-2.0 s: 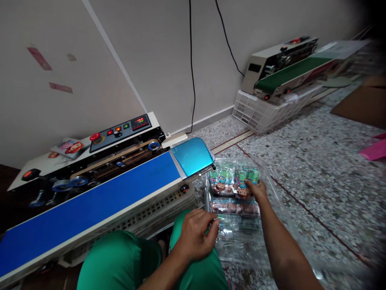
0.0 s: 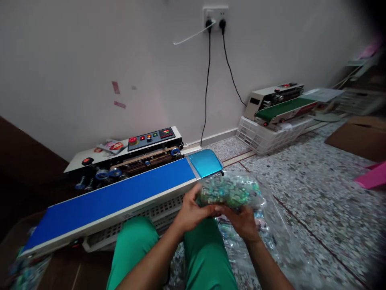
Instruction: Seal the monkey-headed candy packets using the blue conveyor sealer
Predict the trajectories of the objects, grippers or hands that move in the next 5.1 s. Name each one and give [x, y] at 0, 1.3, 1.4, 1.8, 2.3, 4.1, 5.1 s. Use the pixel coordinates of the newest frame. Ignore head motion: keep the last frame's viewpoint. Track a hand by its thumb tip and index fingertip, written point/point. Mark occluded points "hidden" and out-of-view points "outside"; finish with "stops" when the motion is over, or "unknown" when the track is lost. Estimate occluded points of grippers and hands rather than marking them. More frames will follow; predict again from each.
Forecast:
stack of monkey candy packets: [229, 193] [207, 157] [209, 152] [207, 152] [205, 153] [158, 159] [155, 163]
monkey candy packet: hidden hidden hidden hidden hidden [170, 146] [174, 160]
left hand: [218, 207]/[212, 186] [208, 164]/[206, 150] [209, 159]/[205, 146] [207, 158]/[205, 147] [207, 162]/[204, 149] [164, 167]/[163, 161] [159, 168]/[158, 162]
right hand: [218, 209]/[219, 199] [207, 165]/[208, 158] [207, 160]/[208, 154] [206, 160]/[207, 152] [204, 163]/[205, 155] [179, 146]/[176, 143] [180, 151]/[180, 151]

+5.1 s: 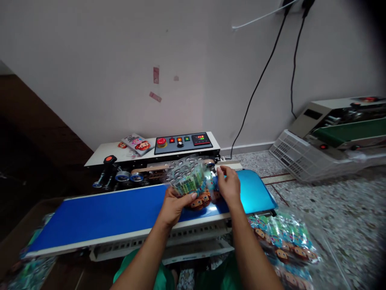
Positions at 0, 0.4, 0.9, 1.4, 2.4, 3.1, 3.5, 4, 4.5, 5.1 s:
monkey candy packet: [211, 180] [179, 188] [121, 202] [121, 202] hidden hidden hidden hidden hidden hidden
monkey candy packet: hidden hidden [228, 180] [213, 181] [112, 203] hidden hidden hidden hidden hidden
monkey candy packet: hidden hidden hidden hidden [221, 175] [229, 184] [209, 182] [158, 198] [158, 198] hidden
monkey candy packet: hidden hidden hidden hidden hidden hidden hidden [201, 178] [226, 184] hidden
right hand: [219, 169]/[217, 167] [210, 172]/[206, 168] [235, 169]/[232, 172] [218, 168]/[216, 167] [231, 171]/[227, 170] [235, 170]/[233, 173] [216, 168]/[214, 167] [210, 173]/[206, 166] [233, 170]/[233, 171] [208, 172]/[204, 170]

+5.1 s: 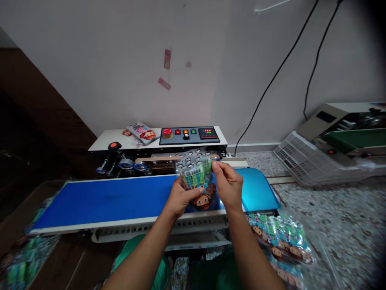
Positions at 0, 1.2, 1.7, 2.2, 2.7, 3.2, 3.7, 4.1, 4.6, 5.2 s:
monkey candy packet: [207, 172] hidden [132, 190] [132, 190] hidden hidden hidden hidden hidden hidden
monkey candy packet: hidden hidden [231, 166] [225, 177] [188, 182] [135, 189] [135, 189] hidden hidden hidden
monkey candy packet: hidden hidden hidden hidden [214, 172] [228, 176] [191, 182] [150, 187] [150, 187] hidden
monkey candy packet: hidden hidden hidden hidden hidden hidden hidden [227, 168] [223, 175] [172, 180]
right hand: [216, 166]/[211, 164] [211, 167]/[208, 167] [244, 160]/[239, 162] [231, 166]/[230, 169] [228, 163]/[224, 163] [234, 167]/[234, 169] [211, 169]/[206, 164] [239, 163]/[234, 162] [230, 167]/[228, 167] [217, 166]/[212, 167]

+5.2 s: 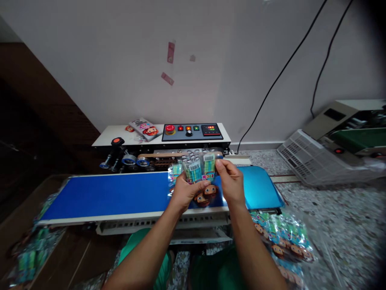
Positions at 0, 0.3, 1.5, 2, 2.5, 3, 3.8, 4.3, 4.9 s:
stack of monkey candy packets: [194, 176] [195, 175] [192, 175] [186, 172] [192, 174] [189, 174] [194, 175] [196, 175] [198, 177]
monkey candy packet: [209, 173] [235, 169] [155, 183] [155, 183] hidden hidden hidden hidden hidden
monkey candy packet: hidden hidden [208, 172] [238, 174] [217, 176] [168, 179] [168, 179] hidden hidden
monkey candy packet: hidden hidden hidden hidden hidden [237, 171] [177, 179] [138, 185] [138, 185]
monkey candy packet: hidden hidden hidden hidden hidden hidden hidden [233, 173] [218, 176]
left hand: [210, 182]/[202, 171] [207, 181]/[199, 173] [203, 176]/[201, 169] [196, 171]/[192, 168] [201, 174]/[198, 169] [201, 174]/[198, 167] [206, 177]/[202, 173] stops
right hand: [219, 163]/[214, 164] [244, 160]/[240, 163] [213, 166]/[212, 168] [245, 162]/[242, 166] [225, 161]/[221, 162] [245, 161]/[242, 161] [211, 168]/[206, 169] [242, 162]/[237, 165] [226, 161]/[225, 162]

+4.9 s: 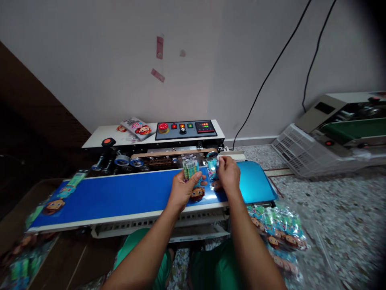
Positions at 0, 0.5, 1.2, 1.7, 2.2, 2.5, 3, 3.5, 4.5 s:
monkey candy packet: [213, 173] [165, 180] [165, 180] hidden hidden hidden hidden hidden hidden
monkey candy packet: hidden [214, 166] [205, 175] [205, 175] [205, 175] [205, 175] hidden hidden hidden
monkey candy packet: hidden [184, 172] [194, 176] [199, 177] [230, 177] [213, 175] [159, 188] [159, 188] hidden
cardboard box of candy packets: [39, 242] [39, 242] [39, 242] [39, 242] [39, 242] [39, 242] [39, 242] [39, 242] [47, 251]
left hand: [201, 173]/[199, 172] [194, 169]/[193, 168] [203, 174]/[203, 174] [207, 178]/[206, 173] [206, 176]/[204, 172] [205, 177]/[204, 173] [130, 189]/[132, 187] outside [50, 199]/[54, 189]
right hand: [221, 158]/[220, 159] [225, 163]/[220, 163] [218, 162]/[215, 151] [206, 171]/[204, 168] [237, 161]/[235, 163] [223, 158]/[221, 158] [212, 205]/[208, 197] [173, 231]/[171, 220] [127, 272]/[113, 268]

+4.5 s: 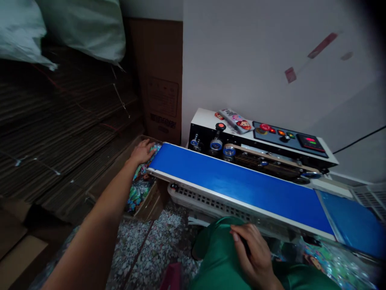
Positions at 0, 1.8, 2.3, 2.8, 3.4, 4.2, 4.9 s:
cardboard box of candy packets: [131, 184] [107, 260] outside outside stops
empty brown cardboard box: hidden hidden hidden hidden hidden outside [94, 197]
left hand: [155, 151]/[154, 144] outside unknown
right hand: [236, 238]/[231, 230] [230, 250]/[224, 240] [241, 271]/[235, 257] [229, 268]/[225, 253] [227, 266]/[222, 254] [230, 260]/[225, 247] [238, 261]/[232, 250]

